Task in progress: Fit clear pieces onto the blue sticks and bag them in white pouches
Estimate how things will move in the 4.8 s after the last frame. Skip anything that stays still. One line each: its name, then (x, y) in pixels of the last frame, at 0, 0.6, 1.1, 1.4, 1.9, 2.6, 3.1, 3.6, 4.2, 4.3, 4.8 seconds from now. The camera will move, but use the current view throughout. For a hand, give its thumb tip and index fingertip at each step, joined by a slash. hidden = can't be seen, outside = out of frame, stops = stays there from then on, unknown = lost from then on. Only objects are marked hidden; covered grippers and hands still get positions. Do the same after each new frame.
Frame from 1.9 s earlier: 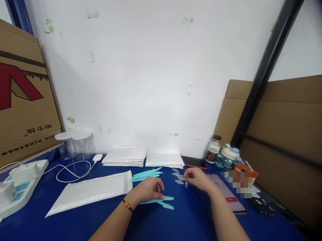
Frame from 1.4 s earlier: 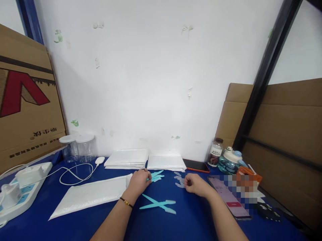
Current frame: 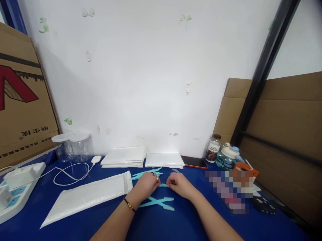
blue plastic stick: hidden (150, 178) (152, 180) (154, 181) (156, 183) (157, 190) stops
blue plastic stick: hidden hidden hidden hidden hidden hidden (156, 174) (158, 174) (160, 194) stops
clear plastic cap: hidden (174, 181) (171, 180) (169, 180) (166, 182) (168, 190) stops
clear plastic cap: hidden hidden hidden hidden hidden (179, 178) (174, 167) (168, 172) (173, 195) stops
left hand: (158, 184)/(158, 188) (149, 178)/(150, 179) (154, 177)/(155, 179) (154, 181)/(155, 183) (158, 181)/(159, 185) (144, 173)/(145, 174) (156, 173)/(157, 175) (158, 174)/(158, 177) (156, 182)/(157, 183) (152, 178)/(154, 176) (151, 177)/(151, 177)
right hand: (170, 186)/(167, 188) (178, 182)/(177, 182) (175, 181)/(172, 182) (174, 181)/(171, 182) (171, 182)/(166, 183) (183, 182)/(182, 182) (177, 167)/(174, 167) (172, 171)/(169, 172) (186, 175)/(183, 175) (185, 177)/(182, 177) (178, 179)/(178, 179)

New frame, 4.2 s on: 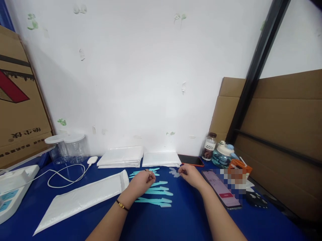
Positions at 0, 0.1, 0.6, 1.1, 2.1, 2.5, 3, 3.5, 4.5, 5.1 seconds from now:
blue plastic stick: hidden hidden (147, 176) (153, 177) (156, 186) (156, 186) (156, 186) (156, 186) (156, 186) hidden
blue plastic stick: hidden hidden hidden hidden (147, 178) (152, 177) (153, 177) (153, 183) (153, 183) hidden
blue plastic stick: hidden hidden hidden hidden (151, 169) (151, 169) (151, 169) (149, 170) (153, 172) (153, 179)
clear plastic cap: hidden hidden (171, 174) (165, 177) (168, 185) (168, 185) (168, 185) hidden hidden hidden
clear plastic cap: hidden hidden hidden hidden (173, 177) (166, 176) (165, 177) (164, 181) (164, 181) hidden
clear plastic cap: hidden hidden hidden hidden hidden hidden hidden (176, 168) (166, 170) (163, 178)
left hand: (153, 181)/(154, 182) (149, 177)/(151, 176) (148, 176)/(148, 176) (154, 178)/(153, 178) (146, 177)/(146, 177) (150, 177)/(150, 178) (151, 179)/(151, 179) (147, 175)/(148, 173) (148, 170)/(148, 174) (145, 174)/(147, 171)
right hand: (182, 173)/(179, 174) (181, 176)/(179, 175) (174, 177)/(174, 177) (168, 178)/(167, 178) (176, 178)/(176, 178) (168, 177)/(168, 177) (169, 179)/(167, 179) (178, 170)/(175, 170) (171, 170)/(169, 172) (178, 169)/(174, 167)

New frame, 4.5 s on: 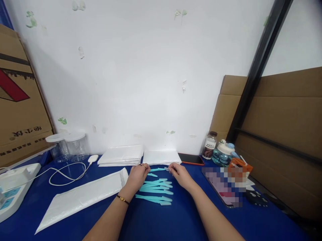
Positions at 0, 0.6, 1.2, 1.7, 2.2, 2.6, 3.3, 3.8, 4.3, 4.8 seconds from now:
blue plastic stick: (153, 170) (154, 177) (154, 177) (154, 177) (154, 177) hidden hidden hidden hidden hidden
bunch of blue sticks: hidden hidden hidden hidden hidden hidden (160, 184) (159, 184) (163, 177) (179, 174)
clear plastic cap: (167, 169) (163, 177) (163, 177) (163, 177) (163, 177) hidden hidden hidden hidden hidden
clear plastic cap: hidden (173, 167) (173, 168) (171, 167) (165, 170) (163, 175) hidden hidden hidden hidden
left hand: (148, 169)/(149, 172) (145, 173)/(148, 170) (147, 170)/(148, 170) (150, 171)/(151, 171) (150, 172)/(152, 172) (157, 179)/(156, 173) (159, 192)/(158, 180) (159, 189)/(155, 181) (163, 181)/(159, 180) (155, 198)/(153, 172)
right hand: (171, 168)/(170, 171) (178, 168)/(174, 166) (177, 173)/(173, 172) (171, 169)/(170, 167) (168, 169)/(166, 169) (166, 175)/(163, 176) (164, 166)/(159, 171) (165, 165)/(158, 170) (172, 166)/(166, 162) (177, 164)/(174, 167)

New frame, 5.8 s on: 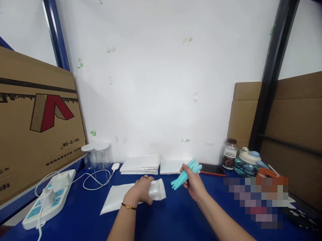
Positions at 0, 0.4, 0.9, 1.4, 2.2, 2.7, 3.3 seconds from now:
white padded pouch: (132, 195) (147, 180) (141, 183) (136, 180) (151, 188) (176, 163) (178, 163)
bunch of blue sticks: (186, 175) (176, 162) (152, 156) hidden hidden hidden hidden
left hand: (149, 204)/(155, 182) (161, 183)/(161, 161) (151, 170)/(145, 154) (146, 170)/(137, 150) (161, 173)/(168, 174) (142, 168)/(143, 168) (141, 169)/(141, 171)
right hand: (184, 165)/(183, 172) (173, 153)/(171, 160) (142, 160)/(144, 158) (146, 155)/(148, 159) (172, 155)/(169, 157) (189, 160)/(189, 162) (156, 159)/(153, 158)

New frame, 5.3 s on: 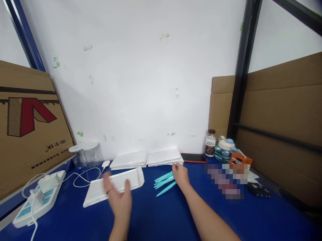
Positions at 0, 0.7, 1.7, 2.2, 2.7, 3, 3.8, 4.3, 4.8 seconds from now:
bunch of blue sticks: (166, 183) (169, 190) hidden hidden hidden hidden hidden hidden hidden
blue plastic stick: hidden hidden (168, 182) (166, 180) (157, 173) hidden hidden hidden hidden
blue plastic stick: hidden hidden hidden hidden (168, 187) (169, 186) (159, 174) hidden hidden
blue plastic stick: hidden hidden hidden hidden hidden hidden (169, 186) (170, 176) (156, 172)
clear plastic cap: hidden hidden (179, 181) (179, 180) (183, 172) hidden hidden hidden hidden
clear plastic cap: hidden hidden hidden hidden hidden (177, 185) (185, 175) hidden hidden
clear plastic cap: hidden hidden hidden hidden hidden hidden (180, 185) (181, 175) (183, 172)
left hand: (142, 180)/(131, 168) (166, 190)/(167, 181) (157, 174)/(157, 172) (164, 180)/(164, 180) (156, 174)/(156, 172) (169, 188)/(167, 185) (158, 175)/(158, 172) (164, 174)/(164, 177) (151, 172)/(151, 172)
right hand: (174, 164)/(173, 169) (178, 181)/(175, 180) (184, 170)/(184, 172) (178, 180)/(180, 180) (184, 176)/(184, 175) (178, 186)/(178, 184) (182, 181)/(182, 179) (180, 177)/(182, 177) (183, 174)/(184, 173)

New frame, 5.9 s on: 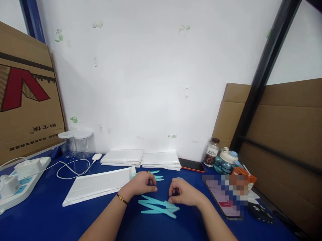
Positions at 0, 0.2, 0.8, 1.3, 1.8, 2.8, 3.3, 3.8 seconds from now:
blue plastic stick: (157, 202) (159, 199) (151, 176) hidden hidden hidden hidden hidden
blue plastic stick: hidden hidden (157, 195) (158, 196) (149, 176) hidden hidden hidden
blue plastic stick: (158, 209) (158, 209) (158, 209) (158, 209) (158, 209) (149, 182) hidden hidden
blue plastic stick: (160, 212) (160, 212) (160, 212) (160, 212) (160, 212) (160, 212) (160, 197) (156, 179)
clear plastic cap: (170, 204) (169, 201) (178, 182) hidden hidden hidden hidden hidden
clear plastic cap: hidden hidden (170, 199) (169, 197) (179, 180) hidden hidden hidden
clear plastic cap: hidden (176, 209) (176, 209) (176, 209) (176, 209) (176, 209) (170, 197) (178, 179)
left hand: (155, 191)/(154, 187) (159, 204)/(157, 199) (150, 180)/(149, 181) (158, 199)/(158, 194) (145, 178)/(145, 176) (148, 180)/(147, 175) (159, 201)/(160, 198) (152, 181)/(152, 183)
right hand: (171, 201)/(172, 197) (170, 205)/(171, 200) (179, 186)/(180, 187) (168, 203)/(170, 197) (180, 184)/(182, 183) (177, 198)/(177, 191) (173, 200)/(171, 199) (178, 181)/(177, 181)

